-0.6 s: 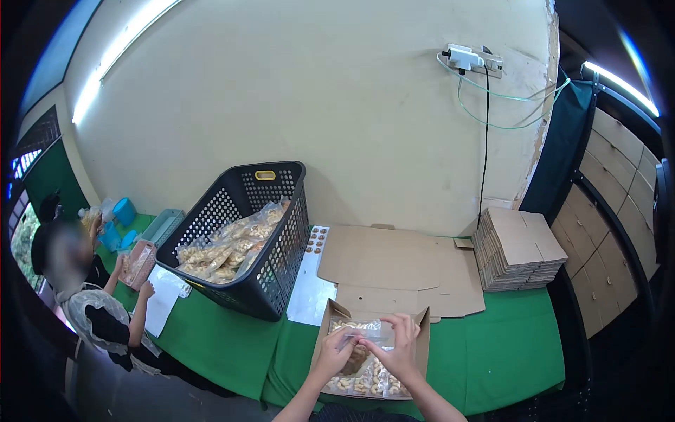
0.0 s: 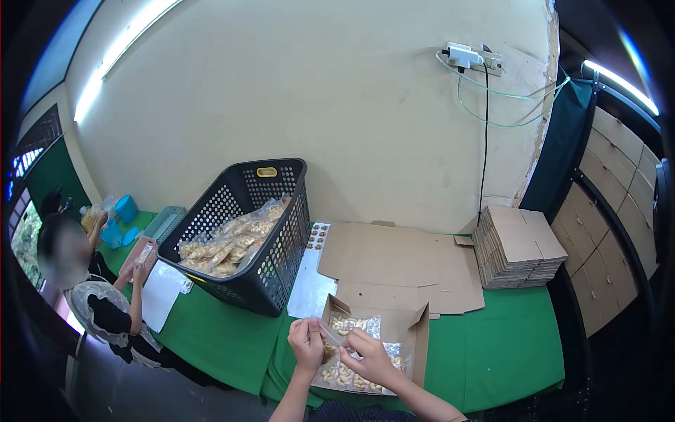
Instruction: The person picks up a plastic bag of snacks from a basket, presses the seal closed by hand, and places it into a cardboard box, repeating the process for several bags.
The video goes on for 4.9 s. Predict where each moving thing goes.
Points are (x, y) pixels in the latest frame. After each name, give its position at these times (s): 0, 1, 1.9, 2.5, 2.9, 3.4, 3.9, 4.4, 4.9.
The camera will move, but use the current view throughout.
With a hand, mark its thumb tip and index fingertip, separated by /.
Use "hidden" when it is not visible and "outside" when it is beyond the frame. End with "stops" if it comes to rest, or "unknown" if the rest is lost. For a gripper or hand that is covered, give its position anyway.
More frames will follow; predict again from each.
clear bag of ring-shaped snacks: (332, 346) (372, 361) (383, 337) (383, 335) (384, 334) (400, 332) stops
left hand: (314, 318)/(319, 327) (362, 356)/(361, 347) (375, 336)/(364, 329) (371, 337)/(372, 323) (370, 339)/(371, 326) (292, 319)/(285, 305) (214, 280)/(210, 266) (222, 287)/(217, 273) (228, 289)/(221, 276)
right hand: (342, 350)/(350, 349) (406, 348)/(401, 347) (405, 336)/(408, 329) (399, 333)/(406, 326) (399, 340)/(405, 329) (394, 333)/(392, 329) (264, 290)/(260, 285) (211, 255)/(210, 243) (219, 240)/(217, 237)

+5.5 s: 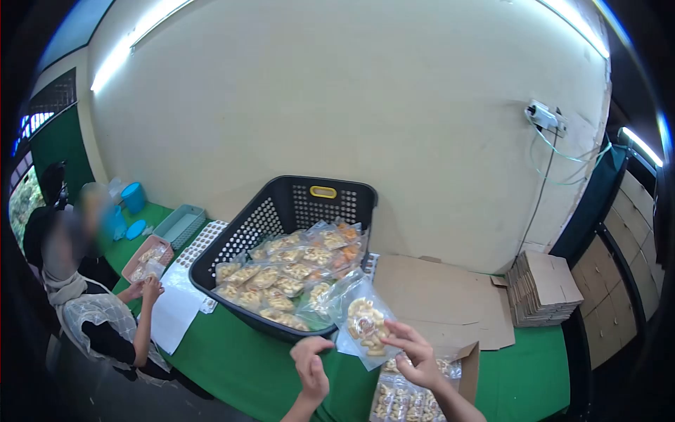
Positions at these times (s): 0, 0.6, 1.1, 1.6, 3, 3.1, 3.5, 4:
clear zip bag of ring-shaped snacks with sticker: (365, 321) (430, 371) (450, 371) (449, 368) (450, 364) (450, 369) (451, 368) (445, 373)
left hand: (318, 356)/(330, 347) (428, 386)/(426, 380) (448, 381)/(441, 379) (449, 380)/(443, 382) (454, 381)/(448, 373) (446, 387)/(438, 378) (447, 382)/(442, 376) (439, 381)/(437, 379)
right hand: (399, 356)/(385, 340) (447, 390)/(447, 373) (453, 386)/(450, 382) (456, 378)/(458, 372) (453, 373)/(451, 370) stops

